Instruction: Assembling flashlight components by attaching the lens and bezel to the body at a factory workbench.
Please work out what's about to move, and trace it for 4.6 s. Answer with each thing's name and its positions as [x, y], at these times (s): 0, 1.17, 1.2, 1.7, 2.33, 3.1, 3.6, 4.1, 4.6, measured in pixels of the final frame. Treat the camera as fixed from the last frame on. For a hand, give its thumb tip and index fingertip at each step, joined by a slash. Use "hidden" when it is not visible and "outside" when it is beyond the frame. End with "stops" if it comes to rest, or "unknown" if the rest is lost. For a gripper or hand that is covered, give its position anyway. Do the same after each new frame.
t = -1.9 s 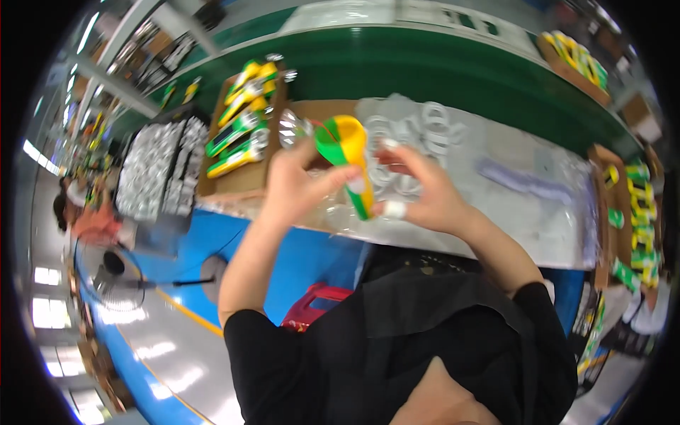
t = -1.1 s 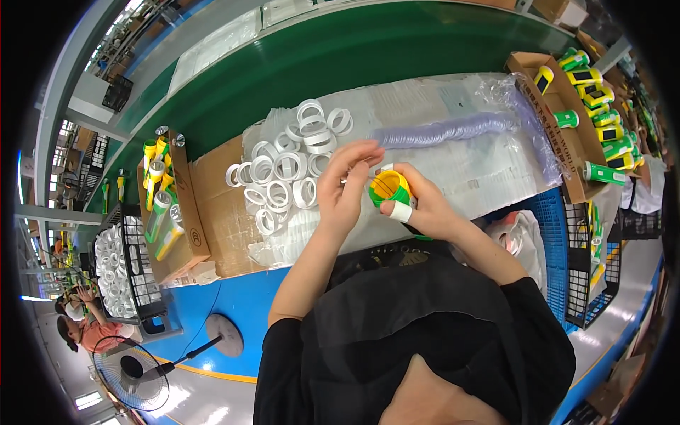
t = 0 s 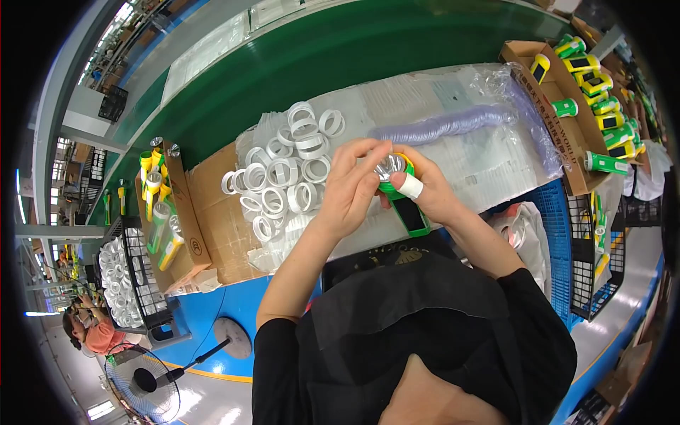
green and yellow flashlight: [404, 198] [382, 172] [384, 173] [396, 177] [399, 179] [392, 185] [387, 178] [318, 275] [173, 261]
white bezel ring: hidden [358, 142] [361, 142] [403, 137] [409, 142] [396, 138] [388, 129] [280, 255] [178, 254]
clear plastic lens: [389, 167] hidden hidden [404, 136] [410, 140] [399, 134] [391, 127] [292, 242] hidden
left hand: [377, 174]/[387, 146] [374, 172]/[367, 146] [376, 172]/[368, 146] [405, 169]/[400, 143] [414, 169]/[409, 145] [410, 160]/[402, 135] [400, 157]/[391, 134] [324, 256]/[301, 243] [177, 233]/[169, 227]
right hand: [391, 172]/[377, 156] [377, 154]/[366, 116] [379, 153]/[367, 113] [411, 155]/[396, 119] [437, 148]/[418, 132] [394, 149]/[414, 115] [389, 142]/[403, 113] [389, 252]/[352, 262] [321, 190]/[316, 159]

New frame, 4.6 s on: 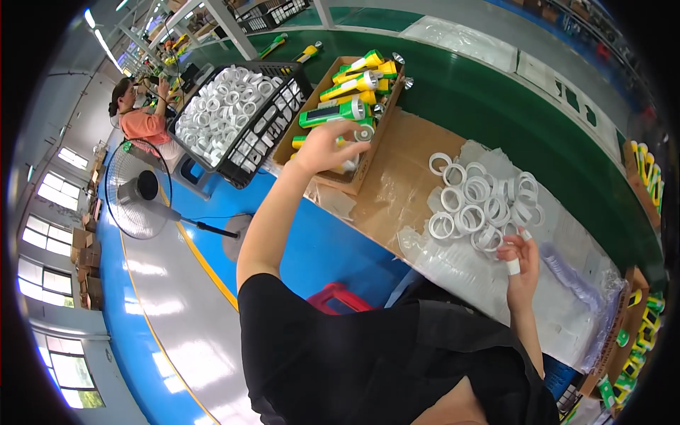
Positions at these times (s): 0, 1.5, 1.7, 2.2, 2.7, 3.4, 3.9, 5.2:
green and yellow flashlight: [331, 155] [320, 163] stops
green and yellow flashlight: hidden [451, 166] [520, 256] [539, 316] [535, 321] [544, 316] [532, 309] [557, 287]
white bezel ring: [350, 158] [332, 166] stops
clear plastic lens: hidden hidden hidden hidden hidden [548, 245] [552, 286] [570, 269]
left hand: [357, 141]/[357, 129] [465, 191]/[461, 149] [497, 274]/[515, 236] [547, 309]/[558, 296] [559, 294]/[563, 291] [546, 260]/[555, 237] [552, 288]/[564, 282] [551, 284]/[572, 270]
right hand: [509, 250]/[518, 226] [475, 216]/[487, 188] [516, 246]/[531, 227] [519, 297]/[534, 276] [532, 304]/[535, 285] [556, 297]/[553, 279] [548, 288]/[547, 266] [562, 283]/[580, 263]

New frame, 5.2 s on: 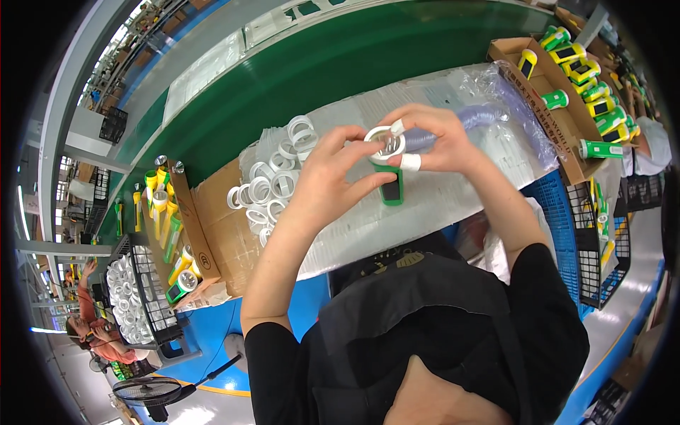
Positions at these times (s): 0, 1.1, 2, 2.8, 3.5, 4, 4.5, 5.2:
green and yellow flashlight: [390, 175] [397, 183] [377, 184] [177, 261] stops
green and yellow flashlight: hidden hidden hidden [170, 231] [149, 206] [355, 202] [410, 188] [408, 221]
white bezel ring: [384, 142] [396, 139] [368, 153] [176, 255] stops
clear plastic lens: [386, 146] hidden [370, 152] hidden hidden hidden hidden hidden
left hand: [384, 179]/[384, 147] [410, 165]/[401, 142] [395, 156]/[365, 155] [179, 237]/[173, 230] [158, 212]/[144, 205] [337, 222]/[337, 185] [359, 169]/[370, 158] [401, 180]/[413, 178]
right hand: [398, 161]/[388, 129] [401, 151]/[422, 121] [381, 198]/[383, 173] [334, 190]/[327, 168] [319, 190]/[309, 186] [331, 205]/[315, 182] [393, 201]/[410, 154] [381, 208]/[374, 194]

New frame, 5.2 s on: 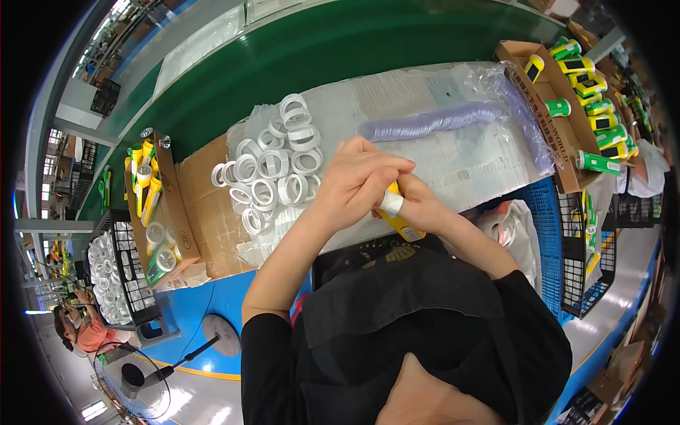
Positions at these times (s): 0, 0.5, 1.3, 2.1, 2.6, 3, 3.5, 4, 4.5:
green and yellow flashlight: [398, 212] [402, 208] [403, 181] [395, 183] [364, 174] [360, 162] [360, 162] [364, 171] [370, 170]
white bezel ring: [220, 175] [220, 175] [220, 175] [220, 175] [220, 175] [216, 179] [286, 151] [340, 143] [370, 139]
clear plastic lens: hidden hidden [354, 121] [382, 154] [346, 151] [347, 142] [350, 147] [346, 146] [369, 141]
left hand: [395, 169]/[408, 168] [406, 175]/[425, 162] [361, 140]/[356, 111] [372, 169]/[377, 137] [318, 164]/[315, 133] [225, 188]/[216, 165] [293, 166]/[264, 130] [346, 173]/[340, 147] [377, 172]/[368, 142]
right hand: [371, 196]/[364, 181] [384, 188]/[375, 175] [388, 154]/[380, 138] [372, 166]/[365, 143] [343, 159]/[327, 141] [340, 151]/[333, 129] [339, 157]/[334, 131] [349, 160]/[334, 126] [389, 157]/[368, 131]

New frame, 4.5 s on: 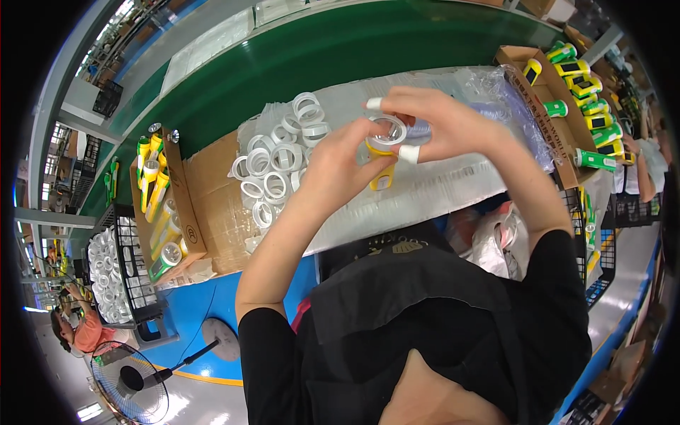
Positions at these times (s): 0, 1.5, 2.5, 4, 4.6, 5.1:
green and yellow flashlight: [382, 165] [378, 170] [175, 216] hidden hidden hidden
green and yellow flashlight: hidden [142, 216] [158, 187] [400, 191] [426, 189] [419, 192]
white bezel ring: [386, 132] [365, 134] [184, 205] hidden hidden hidden
clear plastic lens: [386, 133] [358, 137] hidden hidden hidden hidden
clear plastic lens: hidden hidden hidden hidden [374, 133] [403, 165]
left hand: [392, 163]/[385, 134] [384, 139]/[358, 132] [166, 193]/[159, 188] [344, 141]/[362, 136] [385, 145]/[368, 118] [400, 171]/[408, 144]
right hand: [404, 149]/[386, 123] [362, 186]/[366, 163] [315, 160]/[309, 138] [380, 201]/[387, 169] [411, 161]/[402, 147] [401, 172]/[389, 157]

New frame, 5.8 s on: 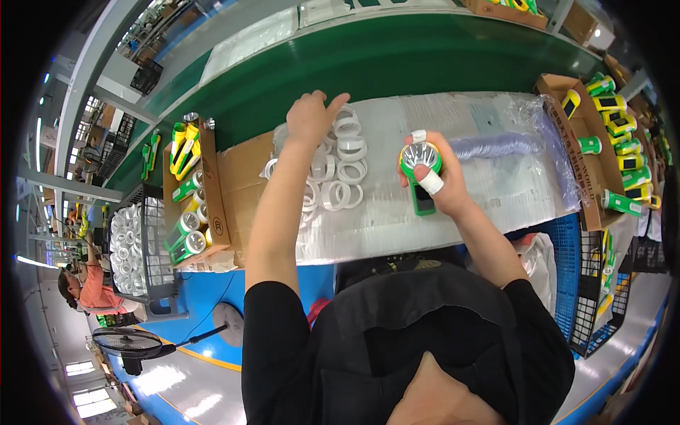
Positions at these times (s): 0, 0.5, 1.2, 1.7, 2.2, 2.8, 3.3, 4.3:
green and yellow flashlight: [422, 181] [419, 173] [413, 173] [423, 178] [430, 183] [421, 173] [374, 232] hidden
white bezel ring: hidden [333, 118] [398, 143] [423, 147] [440, 152] [429, 139] [346, 192] hidden
clear plastic lens: [420, 158] [417, 152] [402, 147] [422, 148] [440, 153] [429, 140] [345, 191] hidden
left hand: [346, 99]/[322, 99] [346, 121]/[335, 119] [401, 167]/[398, 147] [419, 183]/[423, 151] [442, 179]/[439, 153] [431, 165]/[428, 140] [376, 198]/[344, 190] [189, 150]/[188, 146]
right hand: [414, 166]/[408, 141] [408, 159]/[406, 136] [397, 162]/[398, 134] [433, 164]/[434, 124] [456, 171]/[452, 144] [427, 151]/[438, 124] [385, 259]/[378, 246] [371, 169]/[368, 147]

